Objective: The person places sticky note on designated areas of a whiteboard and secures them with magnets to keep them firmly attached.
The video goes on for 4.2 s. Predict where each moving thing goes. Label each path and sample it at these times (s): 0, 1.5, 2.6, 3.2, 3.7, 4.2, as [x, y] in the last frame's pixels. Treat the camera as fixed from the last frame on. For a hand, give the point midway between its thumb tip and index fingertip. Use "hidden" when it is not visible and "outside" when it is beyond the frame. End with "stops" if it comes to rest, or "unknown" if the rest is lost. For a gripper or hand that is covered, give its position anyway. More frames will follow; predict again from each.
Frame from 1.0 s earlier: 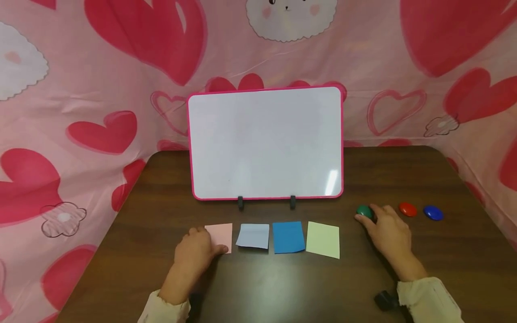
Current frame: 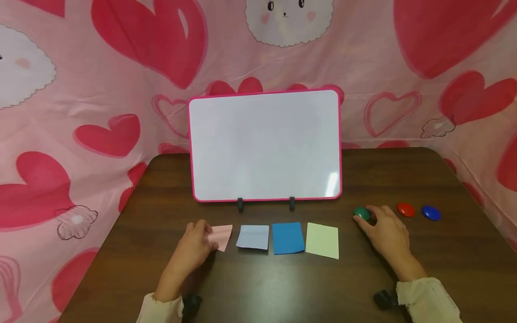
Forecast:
pink sticky note: [219, 237] [206, 215] [212, 182] [214, 160] [212, 149] [210, 147]
left hand: [211, 241] [192, 220] [197, 187] [201, 166] [198, 154] [197, 152]

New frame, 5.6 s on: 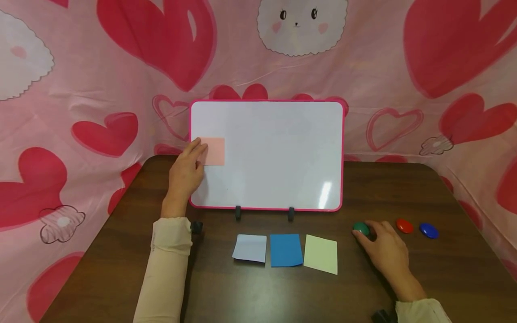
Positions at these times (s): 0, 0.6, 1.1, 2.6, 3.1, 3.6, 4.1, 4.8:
green round magnet: [361, 229] [361, 229] [361, 230] [351, 218] [328, 203] [302, 188] [273, 171] [241, 155]
right hand: [362, 230] [362, 230] [363, 230] [353, 219] [329, 205] [300, 191] [271, 174] [238, 157]

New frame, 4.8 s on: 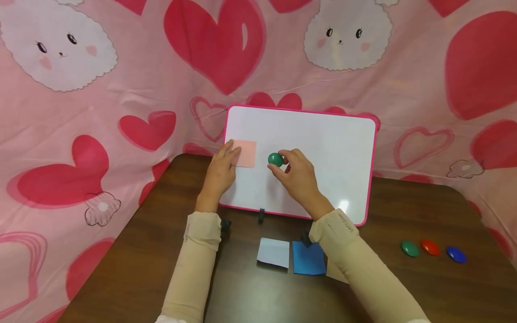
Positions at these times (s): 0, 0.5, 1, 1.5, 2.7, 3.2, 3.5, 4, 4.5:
green round magnet: [275, 160] [257, 151] [249, 149] stops
right hand: [273, 161] [254, 152] [247, 149] [247, 149] [301, 157] [362, 193] [392, 217] [427, 242] [420, 249]

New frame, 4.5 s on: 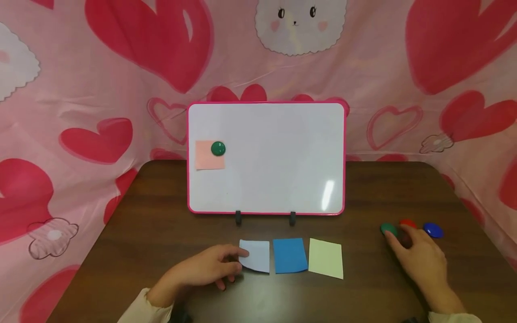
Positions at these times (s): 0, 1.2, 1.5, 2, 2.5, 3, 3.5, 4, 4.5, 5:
light blue sticky note: [254, 255] [258, 239] [266, 228] [265, 205] [258, 179] [254, 165] [249, 159] stops
left hand: [245, 265] [247, 241] [254, 228] [252, 205] [245, 180] [242, 164] [236, 159] [233, 155] stops

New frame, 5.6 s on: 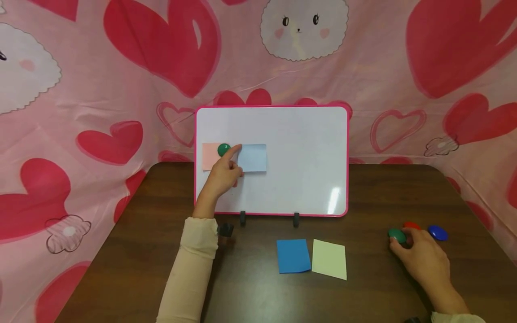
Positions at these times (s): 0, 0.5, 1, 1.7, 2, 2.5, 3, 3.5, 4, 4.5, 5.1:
green round magnet: [397, 236] [397, 236] [397, 236] [397, 235] [397, 236] [396, 235] [391, 231] [370, 221] [347, 203] [319, 187] [284, 165]
right hand: [401, 237] [401, 237] [401, 237] [401, 237] [401, 238] [399, 236] [395, 234] [373, 223] [348, 206] [319, 190] [284, 167]

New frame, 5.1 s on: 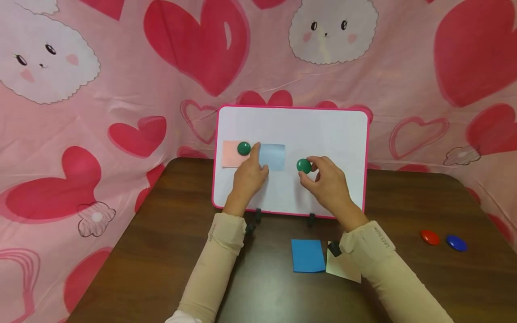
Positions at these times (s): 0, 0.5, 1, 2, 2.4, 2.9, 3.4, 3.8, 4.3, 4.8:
green round magnet: [304, 166] [285, 155] [277, 154] stops
left hand: [262, 155] [262, 155] [262, 155] [262, 155] [262, 155] [289, 186] [301, 248] stops
right hand: [304, 168] [284, 156] [277, 154] [279, 152] [300, 152] [360, 177] [411, 218] [434, 236] [430, 238] [429, 237]

